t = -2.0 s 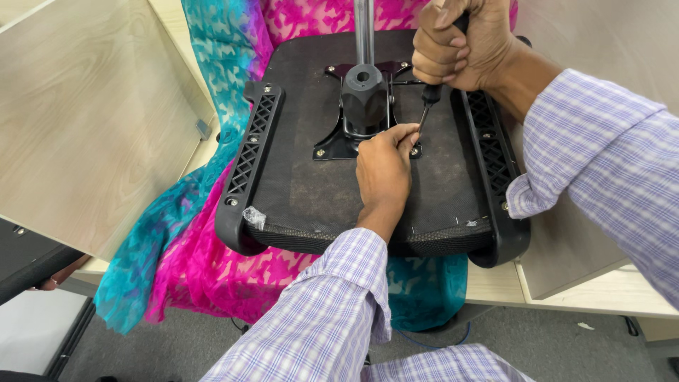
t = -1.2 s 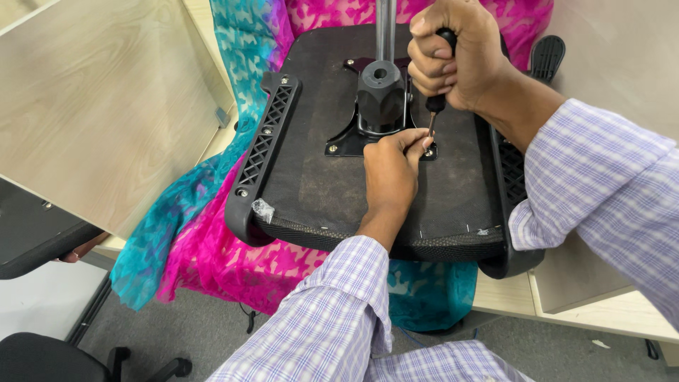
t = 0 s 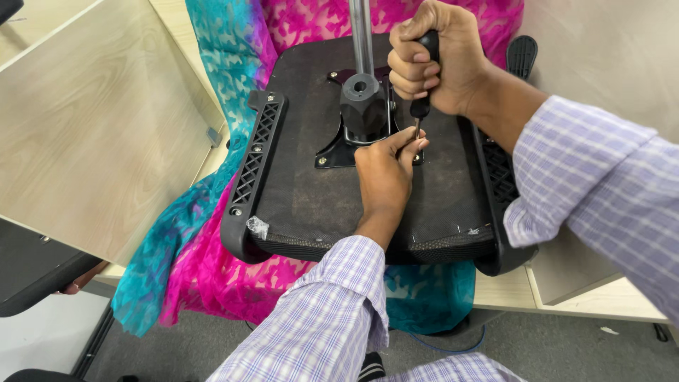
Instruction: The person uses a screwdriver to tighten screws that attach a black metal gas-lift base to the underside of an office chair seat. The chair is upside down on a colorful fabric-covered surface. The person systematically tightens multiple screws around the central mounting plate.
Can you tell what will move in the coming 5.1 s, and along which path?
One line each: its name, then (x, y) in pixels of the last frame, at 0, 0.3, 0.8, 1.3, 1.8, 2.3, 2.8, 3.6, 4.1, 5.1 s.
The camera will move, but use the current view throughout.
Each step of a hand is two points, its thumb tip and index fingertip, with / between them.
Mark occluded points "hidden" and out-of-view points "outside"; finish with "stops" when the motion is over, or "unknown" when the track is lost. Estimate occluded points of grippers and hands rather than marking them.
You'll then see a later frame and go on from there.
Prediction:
left hand: (424, 136)/(419, 125) (422, 138)/(418, 130) (416, 137)/(414, 131) (420, 137)/(419, 132) (415, 144)/(417, 141) (417, 142)/(420, 135) (416, 145)/(418, 142) (416, 139)/(412, 135) (415, 141)/(411, 135) (421, 141)/(416, 133)
right hand: (409, 24)/(432, 51) (408, 22)/(444, 50) (406, 31)/(422, 49) (414, 25)/(436, 58) (402, 28)/(438, 55) (437, 10)/(451, 47) (412, 24)/(429, 55) (411, 23)/(445, 51) (388, 30)/(430, 51) (414, 20)/(447, 45)

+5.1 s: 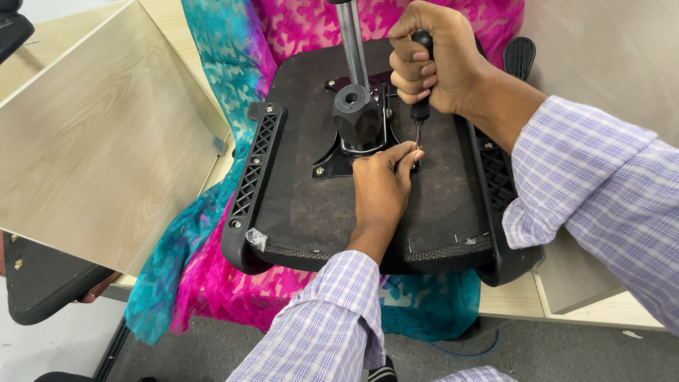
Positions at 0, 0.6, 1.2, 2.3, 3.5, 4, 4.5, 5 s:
black-handled screwdriver: (420, 104) (413, 108) (410, 110) (413, 109) (469, 108) (469, 18) outside outside
left hand: (419, 149)/(415, 141) (414, 149)/(410, 142) (415, 147)/(411, 139) (415, 145)/(412, 138) (393, 158)/(394, 147) (437, 85)/(421, 64) (447, 42)/(443, 50) (402, 51)/(409, 50)
right hand: (404, 29)/(440, 53) (389, 36)/(431, 56) (384, 46)/(429, 64) (395, 38)/(425, 73) (511, 17)/(506, 57) outside outside outside

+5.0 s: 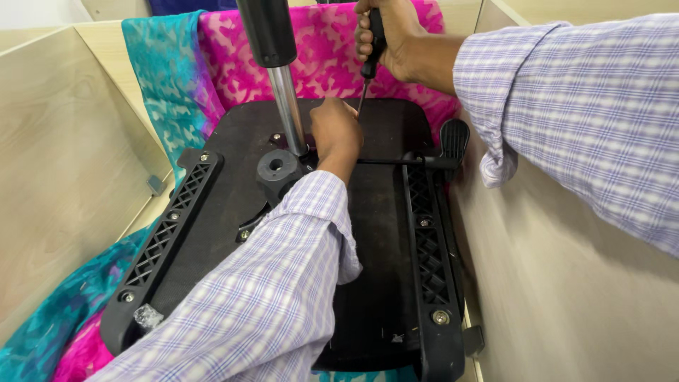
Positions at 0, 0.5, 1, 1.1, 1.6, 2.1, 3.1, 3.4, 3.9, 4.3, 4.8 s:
black-handled screwdriver: (369, 68) (359, 82) (356, 81) (355, 81) (353, 83) (355, 78) (346, 74) (347, 78) (348, 77) (334, 91) (216, 198)
left hand: (346, 116)/(354, 116) (354, 119)/(355, 119) (356, 117)/(355, 120) (354, 117)/(353, 121) (348, 117)/(350, 120) (354, 107)/(354, 119) (352, 110)/(350, 118) (350, 111)/(350, 121) (353, 108)/(352, 112) (348, 132)/(360, 133) (213, 242)/(235, 234)
right hand: (359, 6)/(369, 18) (342, 29)/(355, 39) (335, 25)/(345, 36) (334, 26)/(345, 36) (332, 28)/(342, 40) (334, 0)/(340, 33) (340, 72)/(338, 47) (341, 73)/(334, 44) (337, 70)/(336, 41) (308, 74)/(329, 51) (187, 149)/(218, 141)

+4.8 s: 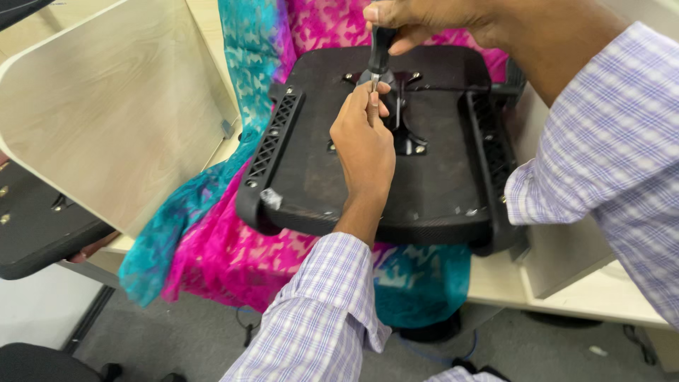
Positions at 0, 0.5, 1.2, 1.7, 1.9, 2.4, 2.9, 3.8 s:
black-handled screwdriver: (379, 59) (289, 105) (319, 46) (349, 13) (353, 13) (353, 14) (357, 19) (359, 21)
left hand: (375, 93)/(387, 90) (284, 149)/(290, 146) (302, 86)/(303, 78) (345, 63)/(348, 51) (348, 61)/(354, 51) (351, 59)/(356, 55) (352, 59)/(355, 59) (353, 62)/(356, 64)
right hand: (372, 13)/(379, 20) (271, 87)/(279, 73) (316, 13)/(327, 16) outside outside outside (345, 4)/outside (348, 9)/outside

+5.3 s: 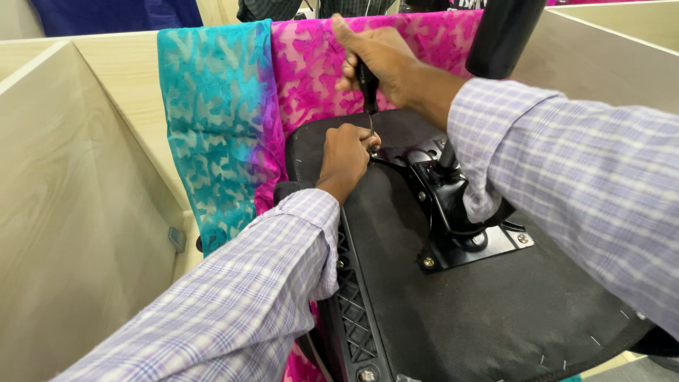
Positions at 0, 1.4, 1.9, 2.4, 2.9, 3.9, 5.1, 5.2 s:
black-handled screwdriver: (369, 100) (391, 110) (380, 94) (387, 115) (378, 97) (490, 309) outside outside
left hand: (374, 136)/(376, 141) (381, 139)/(380, 146) (377, 139)/(380, 141) (376, 139)/(376, 144) (379, 138)/(376, 138) (360, 236)/(298, 198) (669, 218)/(652, 214) (672, 217)/(654, 214)
right hand: (336, 31)/(356, 65) (418, 23)/(404, 39) (370, 28)/(385, 51) (414, 18)/(394, 40) (360, 36)/(365, 59) (462, 301)/(462, 297) outside outside

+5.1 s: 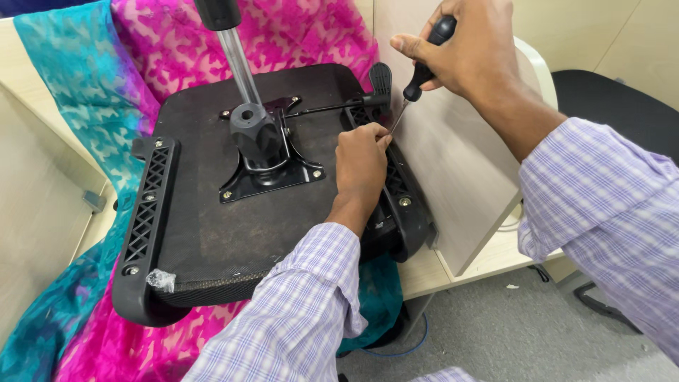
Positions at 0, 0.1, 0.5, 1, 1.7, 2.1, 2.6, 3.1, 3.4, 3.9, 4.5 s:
black-handled screwdriver: (416, 87) (419, 89) (412, 88) (402, 90) (391, 82) (388, 77) (381, 80) (384, 85) (376, 86) (390, 94) (390, 90)
left hand: (390, 134)/(388, 134) (393, 134)/(390, 134) (403, 133)/(394, 115) (387, 126)/(386, 115) (380, 121)/(381, 114) (382, 118)/(378, 115) (379, 121)/(379, 122) (381, 121)/(379, 115) (372, 125)/(376, 131) (382, 126)/(382, 127) (387, 121)/(387, 118)
right hand: (401, 42)/(429, 50) (398, 47)/(427, 54) (391, 53)/(424, 63) (387, 60)/(427, 74) (374, 49)/(397, 38) (381, 53)/(388, 38) (376, 65)/(376, 32) (372, 63)/(385, 33) (357, 8)/(372, 41) (400, 9)/(401, 41) outside/(411, 31)

